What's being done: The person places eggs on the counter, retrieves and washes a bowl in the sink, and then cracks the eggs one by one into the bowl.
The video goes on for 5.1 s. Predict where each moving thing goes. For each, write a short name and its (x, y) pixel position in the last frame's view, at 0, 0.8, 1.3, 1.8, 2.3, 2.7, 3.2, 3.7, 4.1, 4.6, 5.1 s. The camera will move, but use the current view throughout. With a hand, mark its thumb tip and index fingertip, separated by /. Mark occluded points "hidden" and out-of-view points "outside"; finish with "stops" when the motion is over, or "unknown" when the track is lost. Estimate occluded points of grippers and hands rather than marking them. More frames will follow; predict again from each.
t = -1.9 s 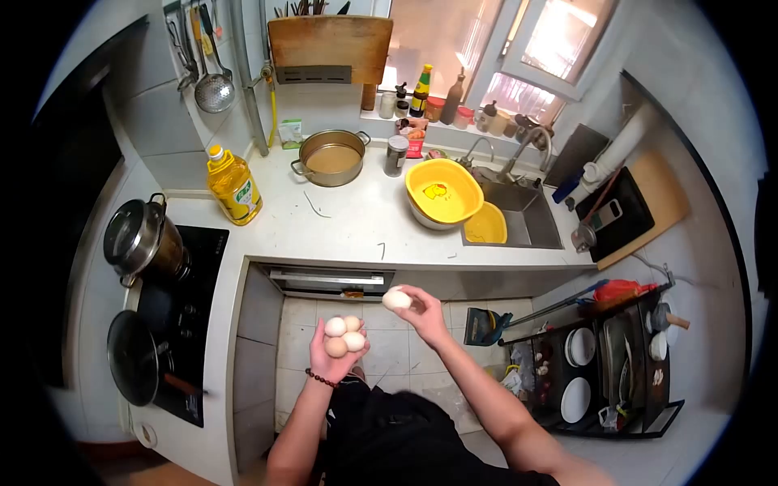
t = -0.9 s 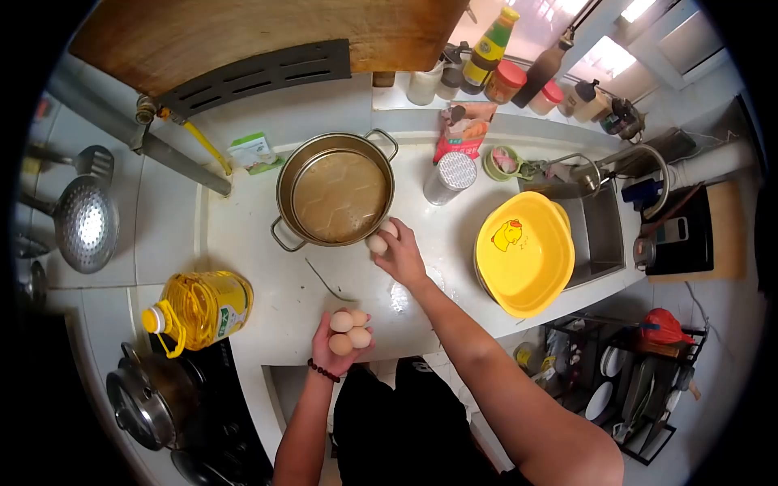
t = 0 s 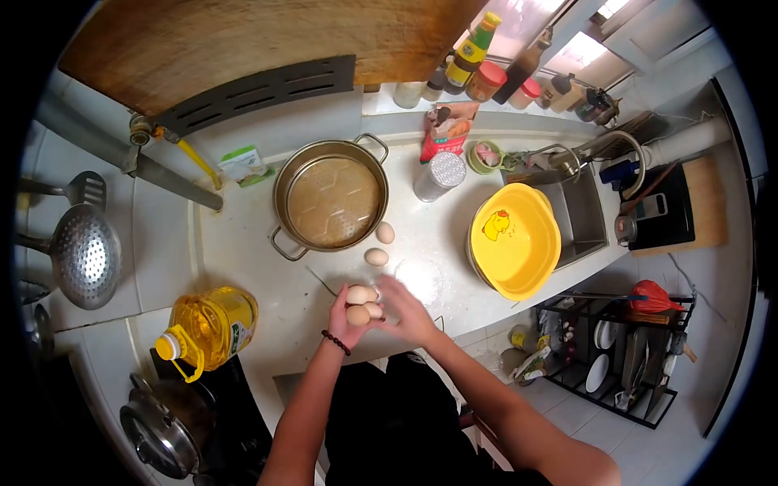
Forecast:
pale cream egg: (377, 256) (377, 256) (387, 269) (375, 253) (375, 253) (375, 253) (375, 253) (375, 253) (375, 253) (375, 253) hidden
handful of four eggs: (362, 305) (394, 304) (400, 279) (392, 274) (387, 268) stops
left hand: (344, 283)/(367, 286) (387, 280)/(398, 285) (388, 289)/(388, 287) (385, 291)/(374, 276) (379, 283)/(365, 267) (379, 284)/(356, 255) (383, 281)/(360, 248) (380, 288)/(359, 249) (394, 311)/(375, 284) (510, 378)/(513, 364) (588, 407)/(593, 397)
right hand: (376, 319)/(377, 288) (390, 321)/(386, 298) (408, 290)/(409, 271) (401, 282)/(400, 264) (400, 282)/(402, 250) (400, 283)/(404, 249) (399, 279)/(403, 245) (402, 282)/(406, 247) (425, 329)/(439, 295) (531, 391)/(529, 388) (607, 417)/(606, 416)

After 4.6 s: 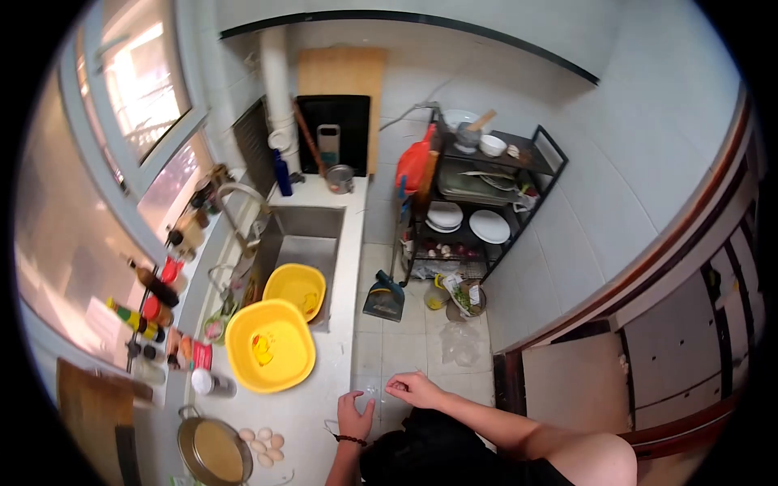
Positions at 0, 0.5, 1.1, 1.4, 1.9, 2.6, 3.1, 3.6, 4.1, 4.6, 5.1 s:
left hand: (373, 402)/(361, 394) (474, 294)/(465, 286) (482, 201)/(476, 198) (467, 200)/(462, 196) (473, 206)/(467, 207) (475, 220)/(469, 220) (477, 216)/(471, 217) (482, 242)/(480, 242) (546, 302)/(543, 303) (605, 364)/(601, 364) (658, 393)/(654, 395)
right hand: (388, 391)/(390, 388) (501, 266)/(500, 265) (499, 150)/(500, 140) (512, 150)/(514, 145) (513, 172)/(513, 167) (505, 152)/(505, 149) (504, 151)/(505, 148) (528, 203)/(529, 206) (576, 354)/(576, 356) (604, 394)/(603, 395) (668, 390)/(668, 391)

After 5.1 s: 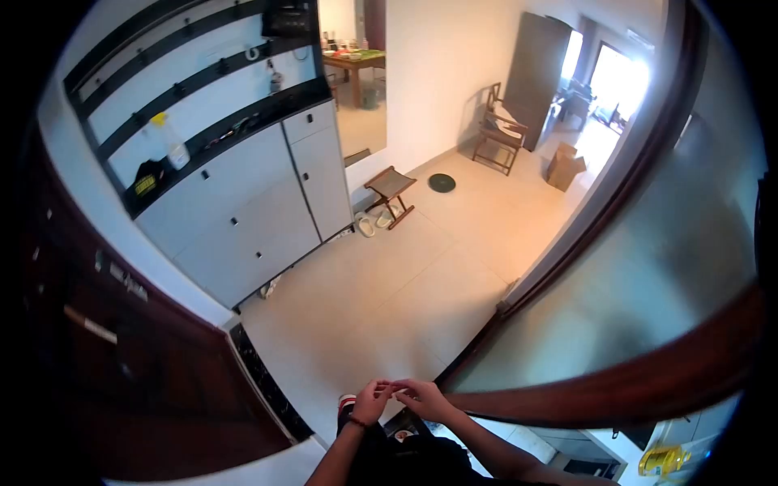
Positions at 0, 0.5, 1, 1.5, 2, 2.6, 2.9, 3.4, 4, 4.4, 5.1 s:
left hand: (390, 386)/(389, 383) (412, 257)/(411, 259) (440, 187)/(437, 191) (503, 160)/(501, 164) (567, 164)/(565, 167) (613, 176)/(612, 179) (640, 186)/(638, 188) (660, 213)/(658, 216) (677, 281)/(682, 285) (673, 308)/(677, 312) (674, 289)/(673, 291)
right hand: (398, 397)/(393, 386) (448, 308)/(454, 305) (481, 200)/(485, 202) (530, 183)/(533, 188) (566, 195)/(567, 201) (624, 197)/(624, 202) (633, 206)/(633, 212) (652, 232)/(653, 237) (714, 277)/(720, 275) (713, 284)/(719, 283) (713, 283)/(719, 282)

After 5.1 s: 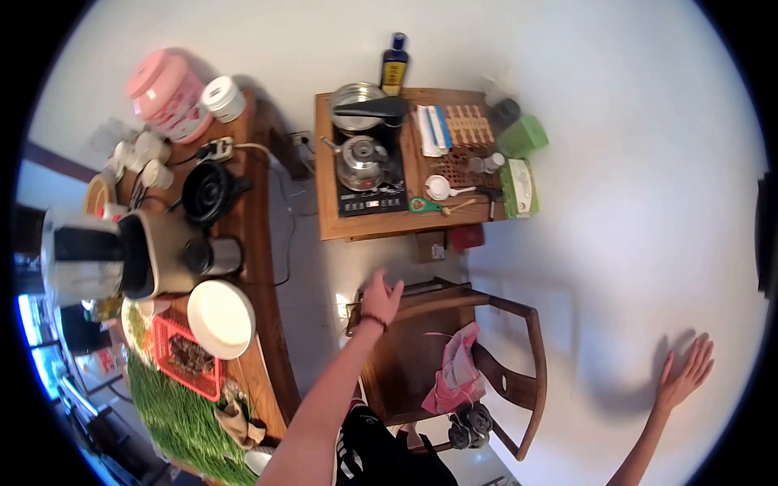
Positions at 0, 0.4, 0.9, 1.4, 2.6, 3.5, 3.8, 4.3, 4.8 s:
pale blue-green patterned bowl: (259, 459) (259, 459) (259, 459) (279, 470) outside outside outside (641, 478) (684, 427)
left hand: (402, 285)/(385, 273) (347, 408)/(347, 405) (312, 476)/(320, 473) (296, 483)/(299, 475) outside outside outside (643, 475)/(643, 470) (686, 424)/(685, 421)
right hand: (682, 352)/(701, 339) (667, 358)/(692, 357) (302, 483)/(298, 464) (299, 471)/(300, 465) outside outside outside (637, 479)/(638, 478) (684, 429)/(688, 422)

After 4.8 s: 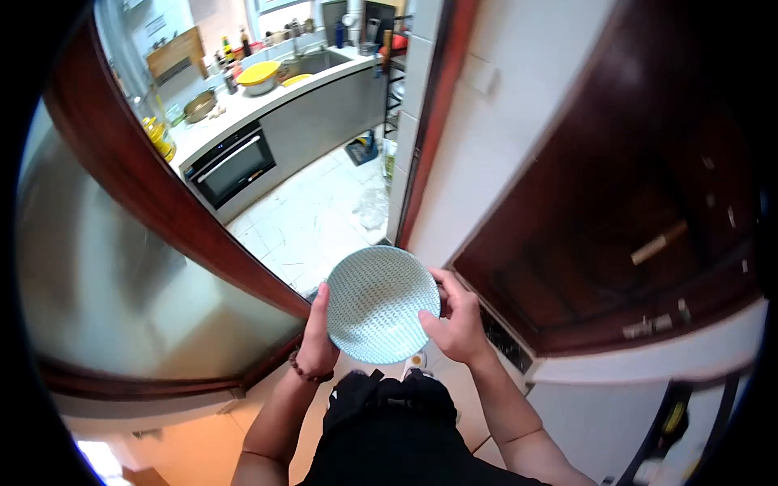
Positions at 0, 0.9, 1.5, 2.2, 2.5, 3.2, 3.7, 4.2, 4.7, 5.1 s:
pale blue-green patterned bowl: (382, 304) (307, 36) (288, 54) (295, 53) (297, 52) (301, 51) (304, 46) (300, 59) stops
left hand: (323, 286)/(357, 279) (292, 51)/(301, 56) (282, 64)/(282, 65) (291, 60)/(286, 63) (293, 59)/(290, 61) (295, 64)/(293, 63) (310, 49)/(307, 48) (296, 69)/(293, 74) stops
right hand: (421, 311)/(424, 269) (324, 37)/(319, 35) (305, 50)/(305, 52) (299, 48)/(299, 45) (303, 52)/(301, 50) (302, 54)/(301, 57) (307, 57)/(306, 57) (304, 62)/(301, 63) (304, 59)/(302, 60) (303, 56)/(303, 56)

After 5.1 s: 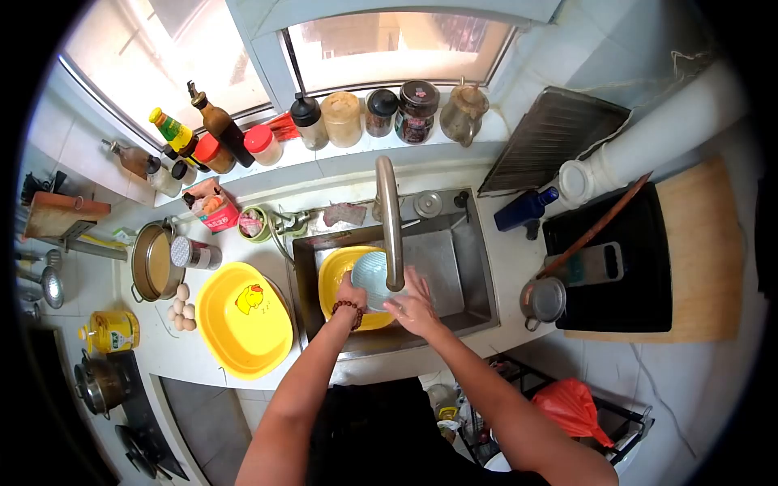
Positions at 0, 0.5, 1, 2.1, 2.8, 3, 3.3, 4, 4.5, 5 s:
pale blue-green patterned bowl: (378, 281) (379, 281) (381, 276) (389, 270) (406, 271) (398, 281) (396, 284) (377, 281) (372, 272) (382, 279)
left hand: (361, 289)/(356, 270) (369, 297)/(354, 273) (370, 292)/(355, 266) (374, 290)/(361, 270) (393, 295)/(377, 280) (387, 288)/(374, 282) (373, 294)/(369, 283) (365, 299)/(354, 274) (363, 294)/(344, 269) (366, 296)/(353, 270)
right hand: (387, 306)/(391, 289) (387, 303)/(387, 298) (385, 302)/(386, 297) (392, 291)/(395, 283) (413, 294)/(415, 285) (418, 296)/(418, 290) (412, 299)/(410, 299) (387, 294)/(390, 295) (385, 287)/(386, 293) (395, 284)/(397, 292)

